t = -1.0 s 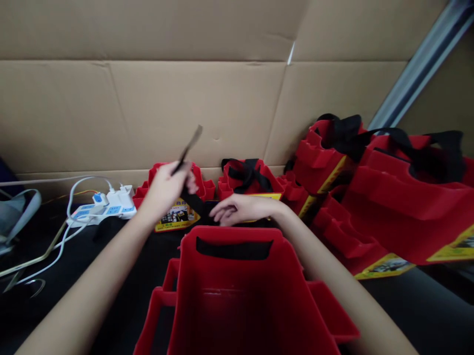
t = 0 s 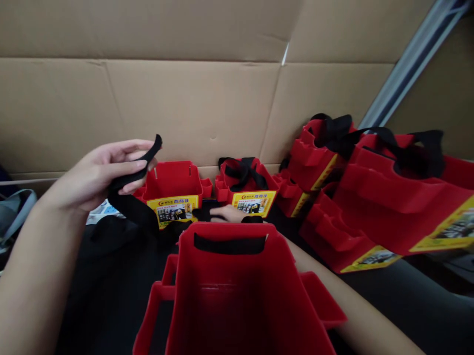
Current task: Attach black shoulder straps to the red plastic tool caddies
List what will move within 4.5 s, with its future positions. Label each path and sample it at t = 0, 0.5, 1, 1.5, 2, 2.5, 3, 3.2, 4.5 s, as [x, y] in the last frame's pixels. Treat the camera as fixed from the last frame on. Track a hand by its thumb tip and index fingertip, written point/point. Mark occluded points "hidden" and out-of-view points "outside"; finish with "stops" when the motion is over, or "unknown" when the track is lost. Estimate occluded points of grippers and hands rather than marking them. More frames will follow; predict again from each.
black shoulder strap: [141, 212] [212, 199] [207, 194] [219, 180] [214, 202] [208, 202] [211, 179] [208, 175] [188, 186]
left hand: [153, 166]/[162, 149] [201, 186]/[203, 186] [175, 169]/[169, 176] [194, 186]/[187, 189] [205, 188]/[205, 184] [202, 180]/[204, 178] [214, 176]/[218, 172] [214, 172]/[215, 170] [121, 137]/[113, 130]
right hand: [210, 211]/[208, 209] [221, 183]/[212, 173] [243, 181]/[233, 177] [261, 171]/[254, 167] [230, 187]/[212, 186] [233, 185]/[227, 194] [237, 172]/[227, 181] [222, 175]/[214, 181] [237, 216]/[231, 209]

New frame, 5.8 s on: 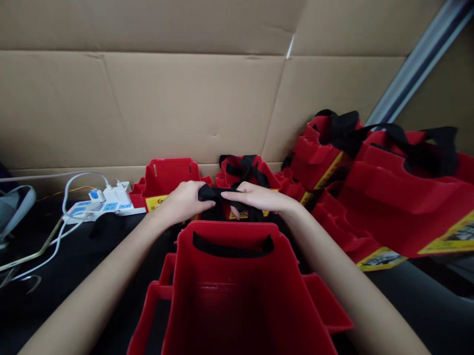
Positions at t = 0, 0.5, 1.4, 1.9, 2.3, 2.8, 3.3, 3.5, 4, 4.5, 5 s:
left hand: [215, 202]/[207, 201] [196, 218]/[195, 220] [200, 206]/[203, 207] [216, 187]/[213, 182] [211, 183]/[198, 200] [216, 190]/[217, 191] [208, 190]/[211, 190] [204, 186]/[208, 186] [204, 183]/[207, 185] [210, 187]/[212, 190] [207, 190]/[216, 186]
right hand: [223, 194]/[238, 216] [259, 174]/[266, 197] [244, 193]/[234, 187] [213, 196]/[206, 193] [216, 181]/[212, 184] [218, 183]/[217, 182] [214, 186]/[211, 183] [212, 184]/[205, 181] [213, 180]/[209, 184] [215, 179]/[213, 187] [217, 188]/[216, 190]

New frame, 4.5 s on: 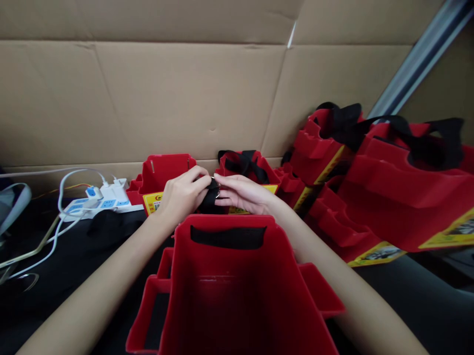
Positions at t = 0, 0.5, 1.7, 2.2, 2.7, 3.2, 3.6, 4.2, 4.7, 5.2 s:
black shoulder strap: [210, 195] [210, 195] [204, 148] [210, 167] [210, 165] [207, 159] [219, 167] [213, 173] stops
left hand: [208, 182]/[209, 186] [205, 186]/[213, 181] [190, 177]/[188, 173] [200, 183]/[199, 180] [199, 180]/[197, 179] [197, 179]/[193, 175] [202, 185]/[198, 179] [204, 185]/[199, 180] [201, 179]/[196, 178] [176, 168]/[172, 167]
right hand: [212, 174]/[210, 182] [215, 183]/[213, 186] [254, 146]/[252, 149] [210, 192]/[206, 184] [213, 188]/[210, 190] [227, 173]/[236, 194] [214, 181]/[217, 180] [205, 193]/[206, 192] [207, 189]/[207, 175] [259, 178]/[253, 174]

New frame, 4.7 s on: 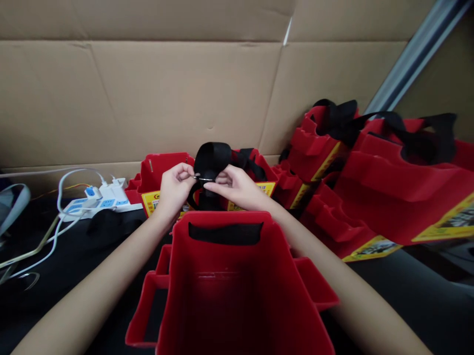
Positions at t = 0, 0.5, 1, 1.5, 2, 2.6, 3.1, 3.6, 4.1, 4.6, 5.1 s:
black shoulder strap: [211, 166] [210, 169] [211, 192] [215, 189] [211, 195] [209, 195] [210, 196] [213, 198] [213, 185] [207, 171] [211, 188]
left hand: [199, 177]/[194, 176] [174, 166]/[170, 166] [190, 185]/[193, 189] [201, 186]/[201, 193] [200, 189]/[201, 193] [201, 186]/[205, 181] [199, 191]/[204, 188] [210, 193]/[205, 197] [197, 179]/[195, 185] [142, 159]/[141, 166] [203, 189]/[198, 191]
right hand: [205, 187]/[205, 173] [256, 176]/[250, 172] [266, 165]/[252, 136] [215, 172]/[221, 178] [209, 192]/[210, 198] [208, 188]/[207, 181] [208, 189]/[214, 185] [208, 190]/[207, 187] [205, 193]/[202, 177] [214, 180]/[215, 170] [205, 201]/[199, 184]

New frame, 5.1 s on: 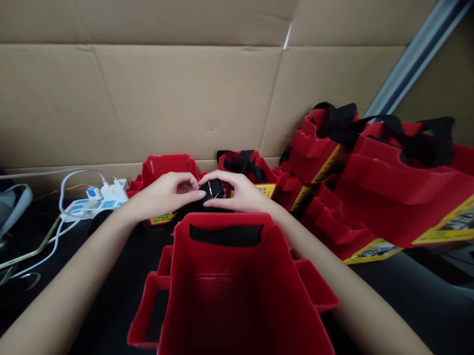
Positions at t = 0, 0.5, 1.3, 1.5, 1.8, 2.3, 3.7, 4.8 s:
red plastic tool caddy: [233, 287] [233, 287] [233, 287] [233, 287] [233, 287] [233, 287] [230, 289] [223, 276]
black shoulder strap: [213, 190] [199, 195] [209, 191] [209, 194] [212, 197] [210, 191] [279, 226] [198, 241]
left hand: [205, 191]/[199, 193] [189, 193]/[184, 200] [199, 200]/[200, 199] [203, 199]/[204, 199] [209, 199]/[210, 194] [208, 189]/[203, 188] [212, 219]/[211, 202] [197, 210]/[186, 218]
right hand: [206, 203]/[200, 186] [214, 200]/[208, 191] [219, 186]/[215, 190] [217, 189]/[215, 192] [212, 192]/[210, 195] [216, 190]/[216, 192] [272, 160]/[251, 137] [211, 223]/[180, 222]

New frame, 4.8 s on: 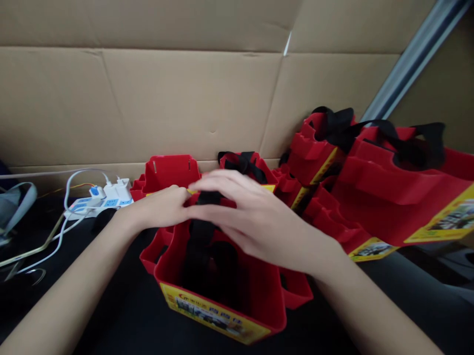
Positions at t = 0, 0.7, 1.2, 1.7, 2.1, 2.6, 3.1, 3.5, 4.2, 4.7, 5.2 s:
red plastic tool caddy: [224, 271] [224, 269] [223, 271] [239, 266] [261, 138] [252, 143] [252, 148] [252, 152] [258, 153] stops
black shoulder strap: [201, 237] [204, 240] [206, 241] [215, 235] [247, 111] [243, 117] [242, 125] [242, 129] stops
left hand: [199, 208]/[189, 216] [209, 207]/[180, 213] [199, 210]/[190, 218] [166, 233]/[174, 208] [176, 271]/[185, 257] [178, 278]/[190, 265] [179, 277]/[191, 263] [177, 277]/[191, 260] [190, 272]/[201, 241] [187, 263]/[199, 243] [188, 263]/[198, 243]

